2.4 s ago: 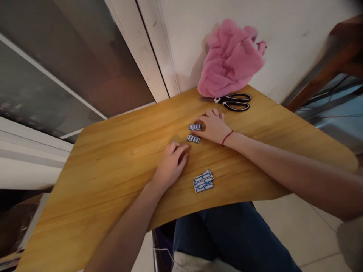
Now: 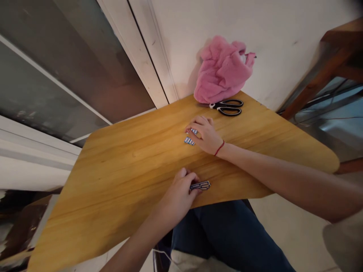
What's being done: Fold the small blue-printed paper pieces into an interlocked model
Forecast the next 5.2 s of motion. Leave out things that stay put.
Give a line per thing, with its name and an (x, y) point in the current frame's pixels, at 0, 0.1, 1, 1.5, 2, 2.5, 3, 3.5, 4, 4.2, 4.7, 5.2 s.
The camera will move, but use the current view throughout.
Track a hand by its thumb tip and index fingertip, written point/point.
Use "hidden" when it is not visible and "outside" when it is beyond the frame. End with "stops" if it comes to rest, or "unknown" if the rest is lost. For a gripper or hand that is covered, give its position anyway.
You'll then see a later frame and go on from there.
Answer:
stack of blue-printed paper pieces, grid pattern: (200, 185) (199, 184) (177, 160) (178, 162) (177, 160) (178, 160) (176, 160) (176, 157) (175, 159) stops
left hand: (198, 188)/(200, 187) (195, 185)/(197, 184) (176, 163)/(176, 159) (175, 165)/(174, 162) (174, 163)/(173, 161) (174, 162)/(173, 161) (175, 164)/(175, 160) (175, 163)/(173, 161) (174, 164)/(175, 159) stops
right hand: (188, 130)/(187, 134) (187, 132)/(185, 136) (181, 161)/(180, 159) (181, 163)/(181, 160) (181, 163)/(181, 159) (180, 160)/(180, 160) (181, 158)/(180, 159) (180, 151)/(181, 154) (180, 157)/(180, 159) (180, 158)/(180, 159) (182, 150)/(183, 152) (181, 162)/(180, 160)

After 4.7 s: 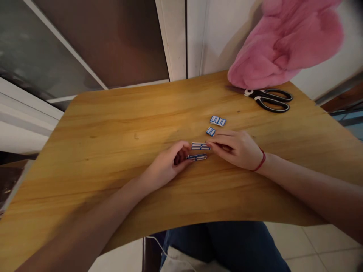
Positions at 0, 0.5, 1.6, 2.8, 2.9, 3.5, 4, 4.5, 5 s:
stack of blue-printed paper pieces, grid pattern: (198, 155) (197, 157) (195, 157) (193, 157) (191, 155) (181, 143) (186, 157) (180, 154) (180, 154)
left hand: (193, 160)/(191, 154) (191, 160)/(192, 152) (193, 160)/(191, 160) (187, 153)/(183, 154) (182, 148)/(180, 151) (195, 162)/(189, 159) (182, 150)/(180, 153) (176, 141)/(174, 139) (193, 157)/(189, 159)
right hand: (209, 145)/(207, 147) (203, 159)/(198, 155) (200, 159)/(199, 159) (194, 165)/(198, 171) (195, 165)/(198, 172) (195, 173)/(204, 181) (194, 175)/(201, 181) (193, 174)/(203, 181) (194, 171)/(201, 177)

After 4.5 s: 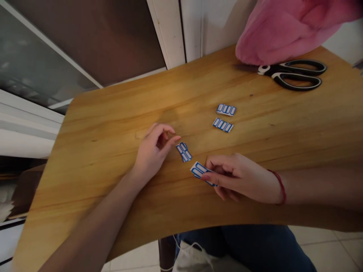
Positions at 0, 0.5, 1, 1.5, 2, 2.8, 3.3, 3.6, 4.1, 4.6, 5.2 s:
stack of blue-printed paper pieces, grid pattern: (184, 152) (184, 152) (184, 152) (185, 145) (185, 153) (186, 152) (186, 154) (199, 164) stops
thin bunch of blue-printed paper, grid pattern: (202, 174) (203, 169) (202, 170) (203, 172) (201, 174) (205, 172) (206, 172) (205, 169) (198, 154) (197, 153) (209, 136)
left hand: (179, 139)/(175, 137) (198, 157)/(194, 158) (181, 146)/(173, 151) (197, 156)/(193, 164) (184, 146)/(174, 153) (189, 151)/(187, 162) (183, 150)/(172, 158) (180, 143)/(175, 151) (194, 154)/(192, 154) (190, 155)/(197, 137) (184, 154)/(188, 126)
right hand: (200, 176)/(212, 182) (201, 173)/(209, 177) (201, 170)/(208, 177) (201, 175)/(209, 180) (201, 176)/(210, 182) (201, 173)/(210, 178) (201, 171)/(211, 178) (201, 168)/(210, 175) (202, 163)/(201, 167) (201, 163)/(199, 164) (210, 134)/(207, 137)

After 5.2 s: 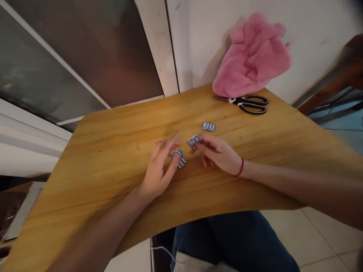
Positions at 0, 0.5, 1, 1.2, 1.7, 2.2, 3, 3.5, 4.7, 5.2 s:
stack of blue-printed paper pieces, grid pattern: (179, 159) (179, 159) (179, 160) (178, 161) (175, 161) (175, 161) (189, 160) (190, 160) (180, 149) (145, 132)
thin bunch of blue-printed paper, grid pattern: (194, 141) (226, 117) stops
left hand: (178, 156)/(181, 135) (174, 151)/(179, 143) (177, 164)/(182, 156) (177, 162)/(178, 159) (177, 163)/(177, 155) (177, 163)/(170, 159) (188, 166)/(185, 163) (186, 163)/(185, 164) (172, 146)/(173, 147) (144, 129)/(145, 131)
right hand: (196, 141)/(195, 144) (226, 117)/(228, 114) (202, 142)/(208, 131) (202, 138)/(205, 129) (193, 154)/(191, 150) (193, 156)/(192, 153) (194, 162)/(193, 160) (195, 161)/(194, 160) (198, 150)/(197, 150) (214, 123)/(212, 124)

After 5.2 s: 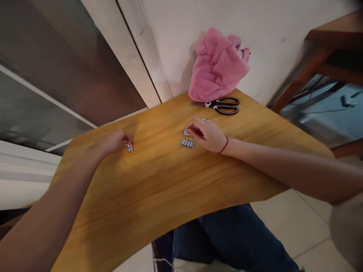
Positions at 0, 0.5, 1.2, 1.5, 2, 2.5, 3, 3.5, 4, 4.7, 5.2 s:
stack of blue-printed paper pieces, striped: (188, 144) (188, 144) (188, 144) (187, 148) (177, 149) (171, 162) (175, 161) (173, 165) (173, 168) (179, 166) (178, 171)
left hand: (129, 144)/(130, 146) (133, 136)/(133, 130) (183, 146)/(184, 142) (181, 148)/(183, 145) (177, 150)/(179, 151) (171, 163)/(172, 162) (174, 164)/(174, 162) (173, 165)/(168, 164) (164, 162)/(168, 162) (165, 163)/(165, 161) (168, 163)/(169, 168)
right hand: (187, 131)/(188, 132) (190, 128)/(189, 128) (189, 125)/(188, 126) (187, 131)/(186, 131) (180, 151)/(183, 144) (178, 163)/(177, 161) (178, 161)/(179, 161) (171, 170)/(176, 171) (174, 172)/(182, 174) (175, 164)/(185, 173) (173, 175)/(182, 179)

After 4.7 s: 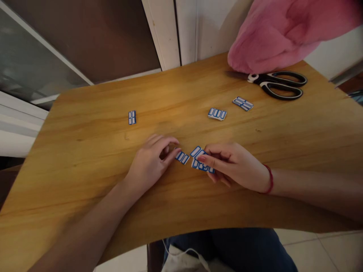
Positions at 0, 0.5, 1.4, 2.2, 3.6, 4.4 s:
stack of blue-printed paper pieces, striped: (202, 160) (200, 167) (201, 167) (202, 157) (205, 165) (214, 139)
left hand: (180, 150)/(179, 146) (186, 152)/(185, 158) (193, 158)/(190, 164) (179, 149)/(170, 160) (190, 157)/(188, 164) (178, 149)/(184, 139)
right hand: (199, 158)/(208, 171) (194, 171)/(202, 177) (194, 166)/(207, 171) (199, 154)/(207, 165) (194, 160)/(215, 168) (209, 125)/(214, 134)

